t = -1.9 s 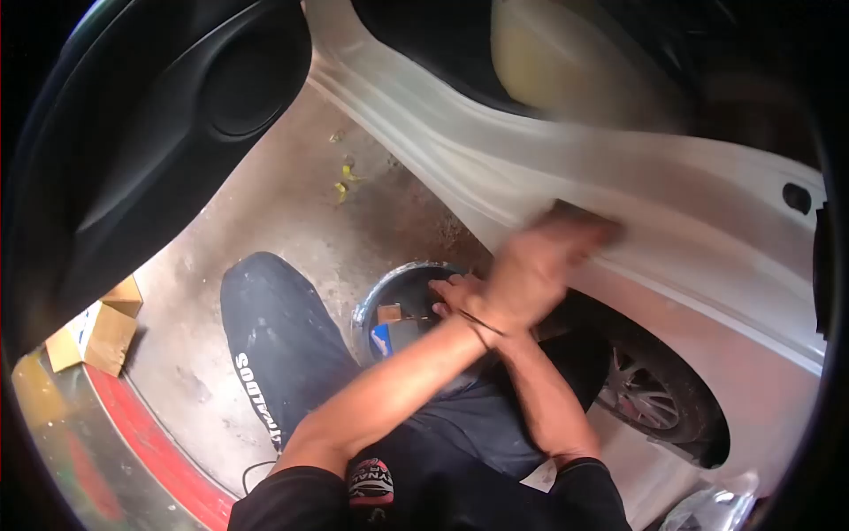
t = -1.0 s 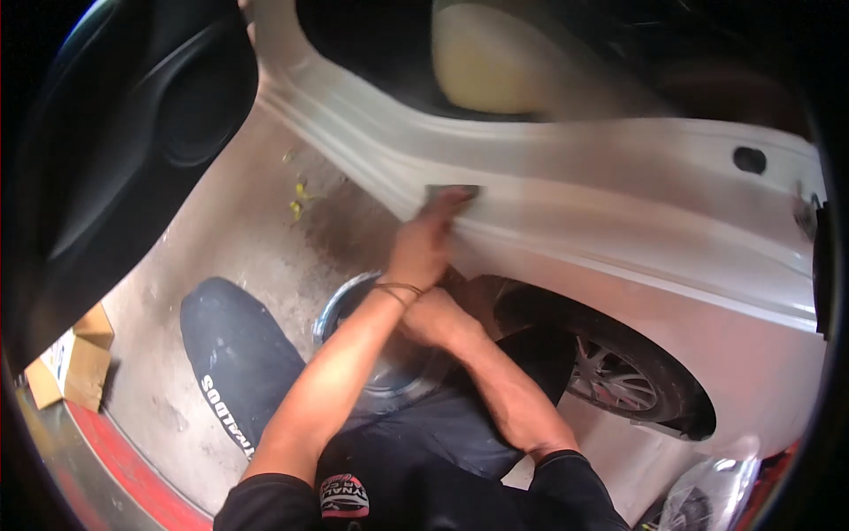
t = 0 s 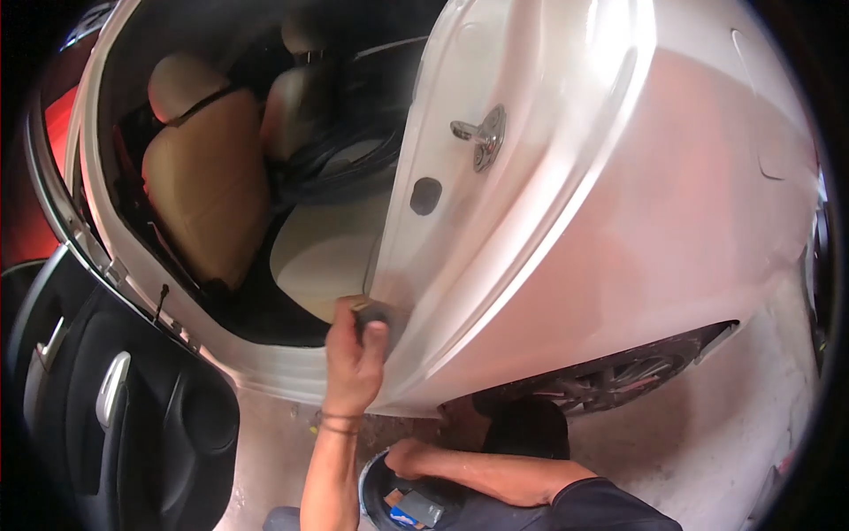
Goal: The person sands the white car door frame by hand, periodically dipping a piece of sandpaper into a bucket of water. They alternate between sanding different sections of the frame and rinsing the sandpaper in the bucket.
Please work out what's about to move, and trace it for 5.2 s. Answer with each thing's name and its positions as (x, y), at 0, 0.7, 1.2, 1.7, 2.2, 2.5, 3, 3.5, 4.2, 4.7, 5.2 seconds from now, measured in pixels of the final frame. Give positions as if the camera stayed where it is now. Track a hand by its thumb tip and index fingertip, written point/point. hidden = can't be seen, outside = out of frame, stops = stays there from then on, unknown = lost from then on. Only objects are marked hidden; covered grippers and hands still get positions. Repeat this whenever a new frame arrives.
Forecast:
dark gray piece of sandpaper: (375, 319) (400, 326) (407, 314) (422, 289) (389, 337) (323, 362) (423, 312) (405, 364) (369, 400) (399, 382) (365, 437)
left hand: (380, 320)/(370, 309) (426, 311)/(400, 304) (431, 304)/(404, 286) (447, 280)/(408, 275) (401, 338)/(372, 331) (337, 370)/(335, 370) (509, 362)/(421, 297) (436, 397)/(422, 366) (379, 418)/(381, 402) (404, 408)/(399, 387) (349, 432)/(356, 424)
right hand: (403, 472)/(403, 466) outside outside (411, 494)/(409, 486) (410, 493)/(403, 484) (411, 492)/(405, 480) (409, 495)/(400, 483) (409, 493)/(398, 482) (397, 482)/(395, 471) (398, 498)/(390, 484) (365, 445)/(365, 432)

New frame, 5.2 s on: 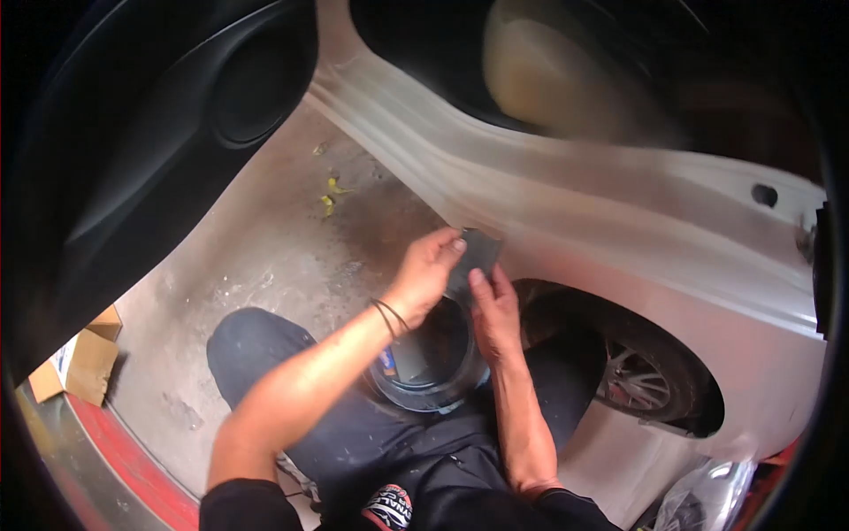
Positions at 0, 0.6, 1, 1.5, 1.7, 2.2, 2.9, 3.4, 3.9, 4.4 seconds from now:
dark gray piece of sandpaper: (474, 259) (430, 196) (415, 179) (404, 168) (408, 171) (414, 173) (427, 170) (424, 162) (379, 117) (353, 93)
left hand: (461, 239)/(469, 234) (389, 296)/(379, 284) (388, 293)/(396, 283) (361, 280)/(363, 260) (359, 274)/(360, 257) (369, 271)/(366, 255) (375, 276)/(369, 258) (379, 275)/(369, 247) (387, 267)/(374, 257) (385, 260)/(377, 255)
right hand: (473, 271)/(473, 251) (436, 221)/(429, 192) (419, 210)/(414, 179) (410, 201)/(404, 170) (404, 198)/(399, 168) (413, 209)/(403, 173) (410, 198)/(415, 164) (392, 191)/(403, 151) (361, 150)/(359, 113) (334, 123)/(337, 88)

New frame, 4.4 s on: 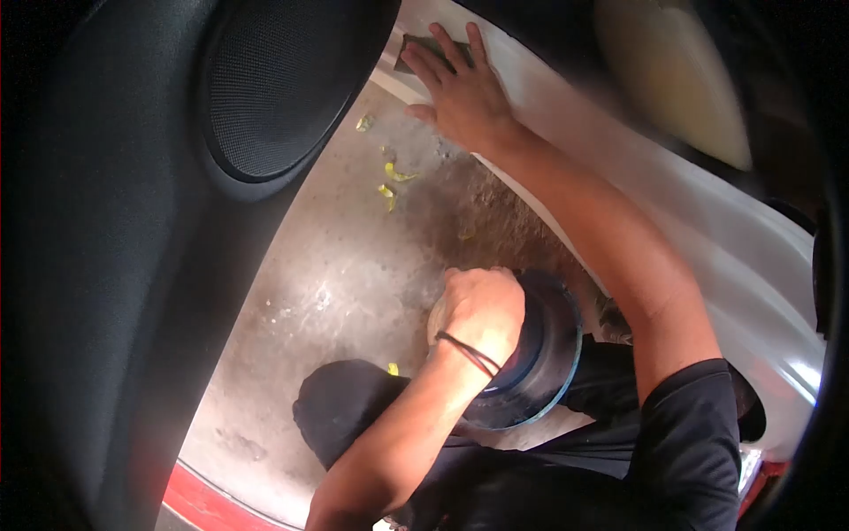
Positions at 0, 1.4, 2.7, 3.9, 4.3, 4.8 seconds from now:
dark gray piece of sandpaper: (432, 57) (452, 84) (525, 183) (593, 321) (547, 280) (557, 167)
left hand: (507, 305)/(494, 295) (521, 325)/(506, 302) (508, 308)/(502, 289) (550, 247)/(537, 240) (540, 276)/(541, 272) (545, 186)/(548, 160)
right hand: (406, 100)/(406, 48) (425, 129)/(420, 77) (527, 211)/(522, 178) (610, 331)/(604, 306) (546, 317)/(539, 297) (526, 393)/(532, 364)

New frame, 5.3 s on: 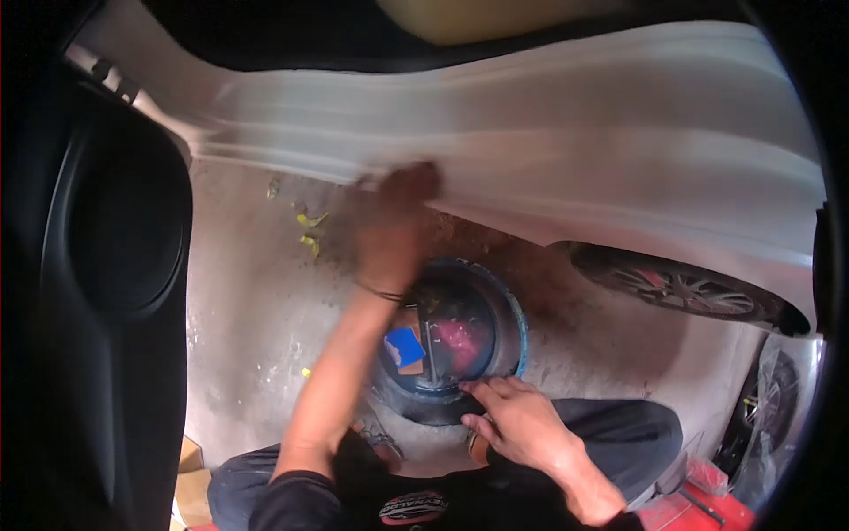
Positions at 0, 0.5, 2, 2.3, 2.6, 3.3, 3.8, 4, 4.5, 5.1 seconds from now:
dark gray piece of sandpaper: (405, 185) (562, 187) hidden (533, 144) (636, 134) hidden (772, 141) (769, 145) (762, 155) (766, 138)
left hand: (422, 207)/(431, 173) (551, 223)/(579, 184) unknown
right hand: (472, 418)/(473, 387) (430, 483)/(437, 463) (482, 472)/(481, 447) (491, 493)/(482, 461) (500, 467)/(497, 443) (479, 475)/(472, 443) (479, 479)/(472, 452) (479, 459)/(473, 432) (498, 466)/(498, 435) (454, 431)/(452, 413)

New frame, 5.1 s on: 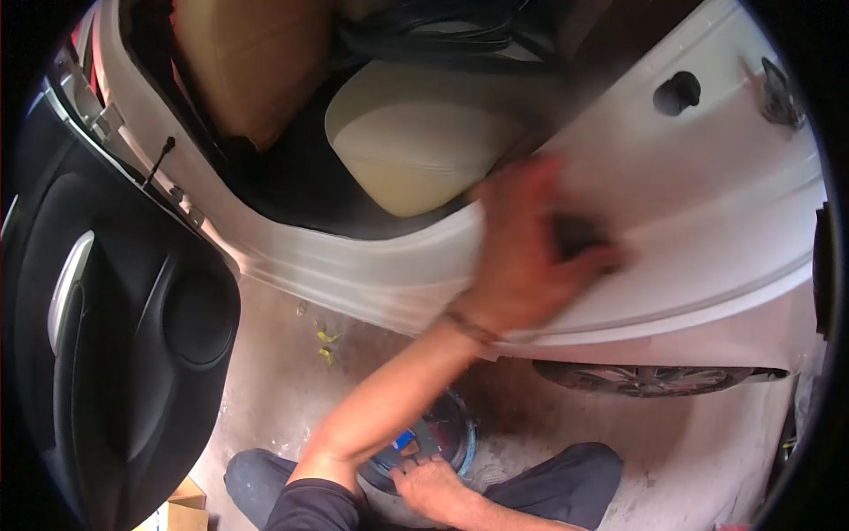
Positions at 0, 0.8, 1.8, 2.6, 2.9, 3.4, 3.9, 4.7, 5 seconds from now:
dark gray piece of sandpaper: (578, 239) (407, 431) (385, 419) (386, 392) (379, 312) (433, 311) (494, 301) (365, 347) (276, 260)
left hand: (599, 257)/(562, 166) (411, 434)/(418, 419) (372, 406)/(384, 403) (367, 385)/(380, 388) (377, 330)/(377, 308) (436, 340)/(447, 315) (493, 340)/(505, 305) (351, 352)/(357, 356) (388, 398)/(395, 376)
right hand: (401, 492)/(403, 480) (430, 458)/(434, 439) (397, 421)/(405, 410) (389, 432)/(384, 413) (400, 450)/(397, 435) (417, 457)/(417, 444) (430, 457)/(429, 443) (362, 371)/(371, 370) (254, 293)/(262, 289)

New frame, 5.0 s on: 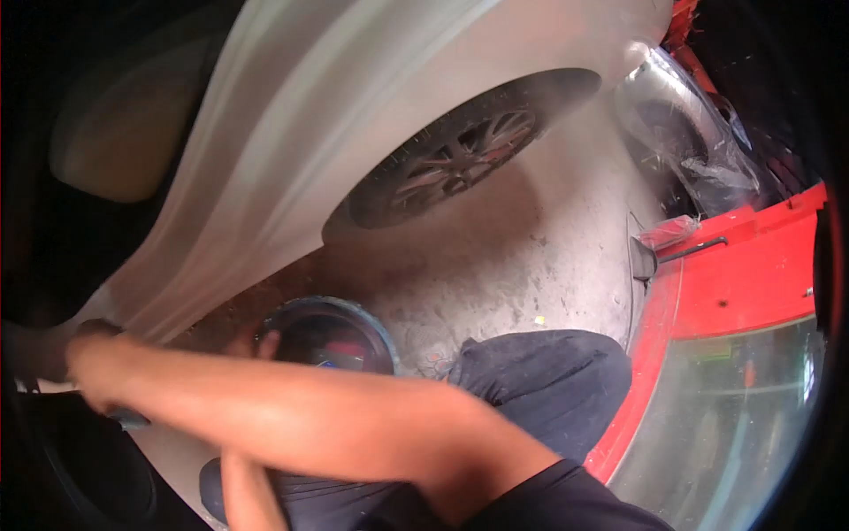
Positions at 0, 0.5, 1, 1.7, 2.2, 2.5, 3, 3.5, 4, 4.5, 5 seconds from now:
dark gray piece of sandpaper: (96, 335) (309, 150) (384, 44) outside (401, 31) (264, 289) (313, 287) (322, 293) (319, 326) (317, 350) hidden
left hand: (277, 346)/(263, 324) (300, 345)/(274, 302) (282, 342)/(266, 310) (303, 353)/(293, 331) (466, 437)/(454, 410) (427, 416)/(420, 416) (427, 448)/(437, 466) (338, 414)/(409, 412) (328, 527)/(363, 480) (298, 521)/(346, 480) outside
right hand: (108, 386)/(110, 377) (315, 218)/(270, 183) (383, 94)/(372, 48) outside (361, 101)/(348, 64) (276, 315)/(262, 292) (323, 287)/(317, 275) (329, 292)/(319, 283) (312, 298)/(302, 287) (325, 350)/(317, 337) (377, 376)/(383, 371)

